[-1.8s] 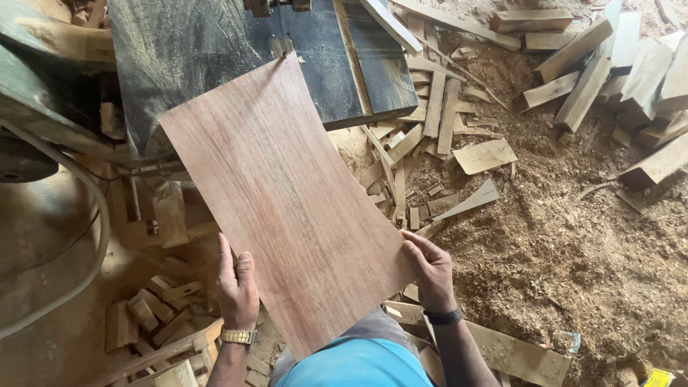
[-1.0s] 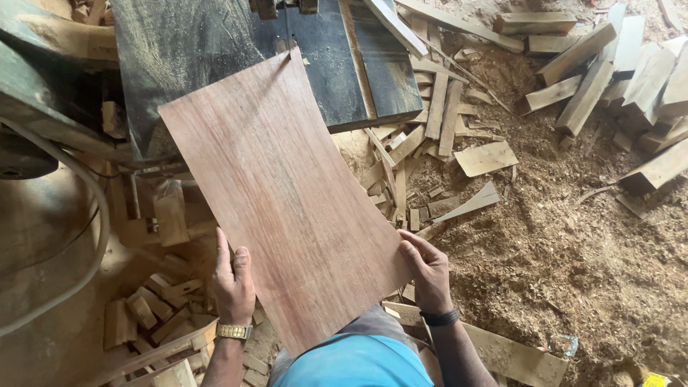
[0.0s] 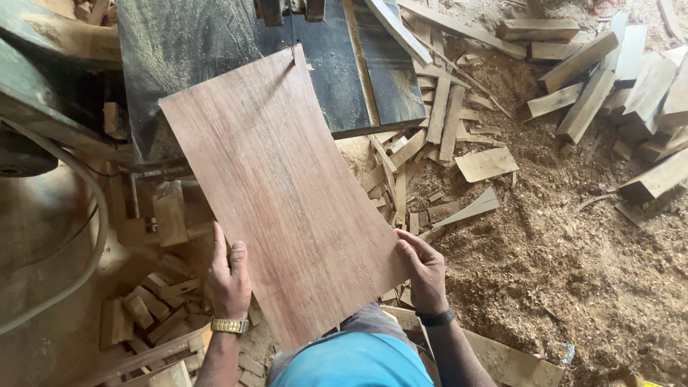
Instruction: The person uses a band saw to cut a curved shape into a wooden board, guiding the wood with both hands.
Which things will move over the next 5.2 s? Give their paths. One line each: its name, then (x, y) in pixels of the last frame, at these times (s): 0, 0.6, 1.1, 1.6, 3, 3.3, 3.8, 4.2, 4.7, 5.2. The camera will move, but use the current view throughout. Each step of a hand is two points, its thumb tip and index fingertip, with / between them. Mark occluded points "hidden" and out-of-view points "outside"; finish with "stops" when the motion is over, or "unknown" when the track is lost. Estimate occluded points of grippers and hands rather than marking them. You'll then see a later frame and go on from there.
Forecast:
wide reddish wooden board: (281, 195) (278, 188) (271, 181) (268, 177) (262, 167) (259, 165) (255, 159) stops
left hand: (239, 242)/(213, 221) (232, 237)/(208, 215) (225, 231)/(201, 208) (220, 223)/(198, 203) (213, 209)/(191, 189) (208, 203)/(185, 184) (203, 198)/(180, 176) (200, 195)/(179, 173) (202, 190)/(179, 168) (202, 183)/(180, 163)
right hand: (402, 245)/(397, 233) (396, 243)/(391, 230) (388, 239)/(383, 227) (386, 236)/(382, 223) (376, 225)/(372, 213) (373, 223)/(370, 209) (367, 218)/(365, 205) (365, 216)/(363, 203) stops

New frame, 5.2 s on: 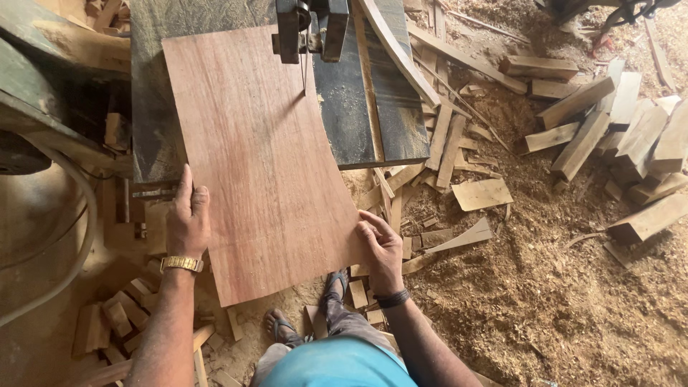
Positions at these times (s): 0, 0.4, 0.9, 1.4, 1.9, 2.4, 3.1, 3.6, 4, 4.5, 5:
wide reddish wooden board: (258, 163) (257, 160) (257, 153) (262, 148) (264, 149) (248, 146) (246, 143) (246, 137) (244, 134) (243, 127) (243, 122)
left hand: (203, 187)/(183, 166) (199, 188)/(181, 168) (214, 217)/(185, 197) (217, 244)/(195, 226) (212, 241)/(192, 218) (193, 244)/(178, 218) (190, 237)/(175, 212) (188, 230)/(173, 206) (188, 225)/(172, 200) (188, 222)/(172, 197) (186, 211)/(171, 187)
right hand: (361, 226)/(359, 212) (360, 223)/(358, 209) (355, 220)/(354, 206) (354, 216)/(353, 203) (354, 215)/(351, 203) (341, 218)/(338, 206) (337, 215)/(335, 203) (335, 210)/(333, 198) (334, 207)/(333, 194) (334, 203)/(333, 190) (332, 197)/(331, 185)

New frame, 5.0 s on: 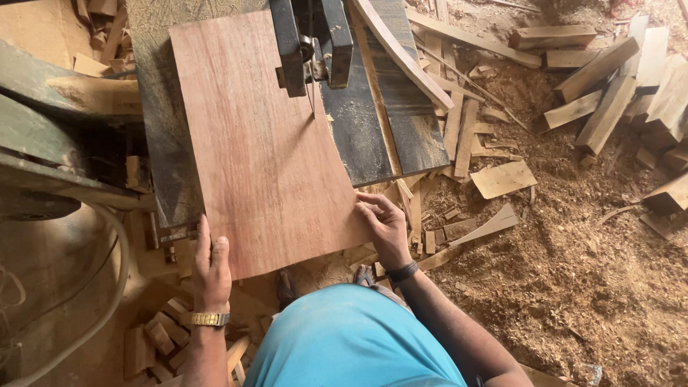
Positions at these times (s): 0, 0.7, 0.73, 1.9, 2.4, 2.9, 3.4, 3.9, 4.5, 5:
wide reddish wooden board: (264, 143) (261, 137) (261, 137) (259, 124) (257, 119) (258, 116) (256, 114) (255, 107) (252, 103) (251, 96)
left hand: (221, 237)/(202, 215) (285, 269)/(240, 206) (284, 269)/(241, 205) (280, 255)/(239, 193) (274, 251)/(231, 189) (272, 249)/(232, 189) (269, 244)/(230, 182) (266, 237)/(227, 174) (263, 228)/(223, 167) (260, 218)/(221, 157)
right hand: (360, 208)/(357, 195) (357, 203)/(356, 192) (358, 203)/(356, 192) (355, 192)/(353, 181) (354, 220)/(355, 187) (357, 227)/(356, 195) (354, 224)/(354, 192) (352, 217)/(349, 187) (348, 209)/(347, 180) (346, 203)/(345, 173)

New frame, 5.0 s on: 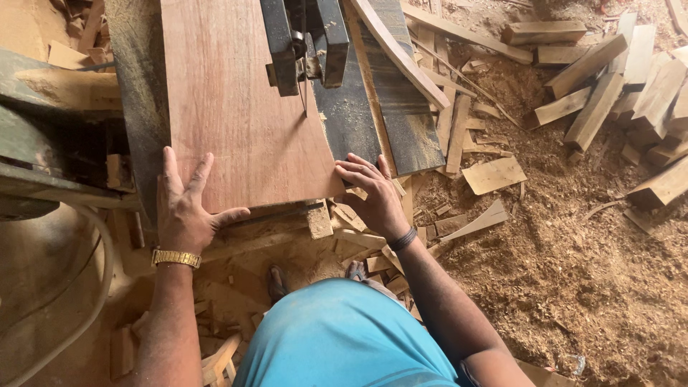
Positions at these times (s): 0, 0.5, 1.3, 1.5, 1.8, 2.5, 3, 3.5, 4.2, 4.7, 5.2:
wide reddish wooden board: (239, 91) (238, 87) (237, 81) (237, 79) (237, 75) (238, 76) (238, 76) (237, 78) (234, 75) (226, 59) (222, 56)
left hand: (249, 216)/(208, 154) (247, 209)/(207, 146) (244, 196)/(207, 135) (244, 194)/(206, 130) (241, 187)/(207, 126) (244, 184)/(204, 125) (242, 180)/(205, 117) (239, 176)/(203, 113) (236, 166)/(197, 102) (277, 150)/(238, 95) (275, 146)/(235, 94)
right hand: (337, 201)/(336, 170) (335, 194)/(334, 162) (331, 183)/(332, 152) (329, 181)/(331, 150) (329, 178)/(330, 148) (335, 176)/(331, 145) (333, 171)/(329, 139) (331, 168)/(327, 138) (328, 161)/(325, 131) (339, 114)/(331, 96) (318, 88)/(305, 75)

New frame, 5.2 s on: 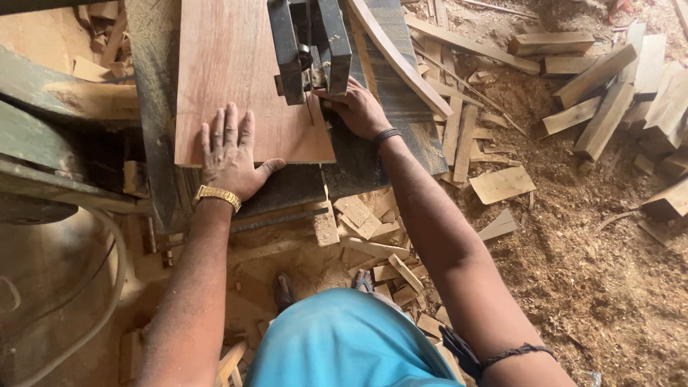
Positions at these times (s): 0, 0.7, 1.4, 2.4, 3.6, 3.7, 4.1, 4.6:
wide reddish wooden board: (234, 73) (234, 73) (231, 72) (229, 72) (228, 69) (225, 70) (213, 76) (212, 104)
curved wooden strip: hidden hidden hidden hidden (308, 61) (308, 63) (310, 68) (336, 82)
left hand: (284, 160)/(245, 109) (282, 158)/(245, 105) (279, 155)/(244, 101) (276, 148)/(241, 94) (270, 139)/(236, 83) (264, 139)/(232, 83) (248, 151)/(217, 95) (260, 198)/(219, 151)
right hand: (327, 102)/(314, 90) (322, 107)/(316, 93) (320, 105)/(325, 87) (325, 99)/(319, 77) (320, 96)/(310, 74) (324, 97)/(316, 74) (327, 95)/(321, 61) (334, 108)/(330, 76)

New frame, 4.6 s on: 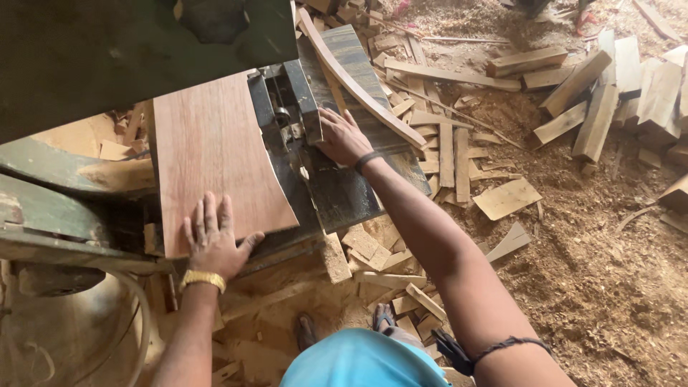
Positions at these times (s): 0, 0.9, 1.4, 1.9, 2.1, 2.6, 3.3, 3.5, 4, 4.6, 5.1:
wide reddish wooden board: (213, 156) (215, 183) (228, 237) (265, 301) (281, 317) (306, 332) (326, 327) (328, 325) (329, 323) stops
curved wooden strip: (312, 122) (368, 142) stops
left hand: (261, 232)/(222, 195) (198, 287)/(162, 284) (236, 356)/(209, 344) outside outside/(226, 382) (255, 346)/(234, 325) (283, 351)/(256, 328) stops
right hand: (319, 146)/(311, 119) (392, 270)/(386, 260) (366, 280)/(355, 258) (367, 332)/(353, 300) (384, 344)/(367, 316) outside/(402, 357) (443, 369)/(430, 344) (447, 367)/(433, 343) (448, 364)/(433, 341) (448, 358)/(434, 336) (445, 358)/(431, 335)

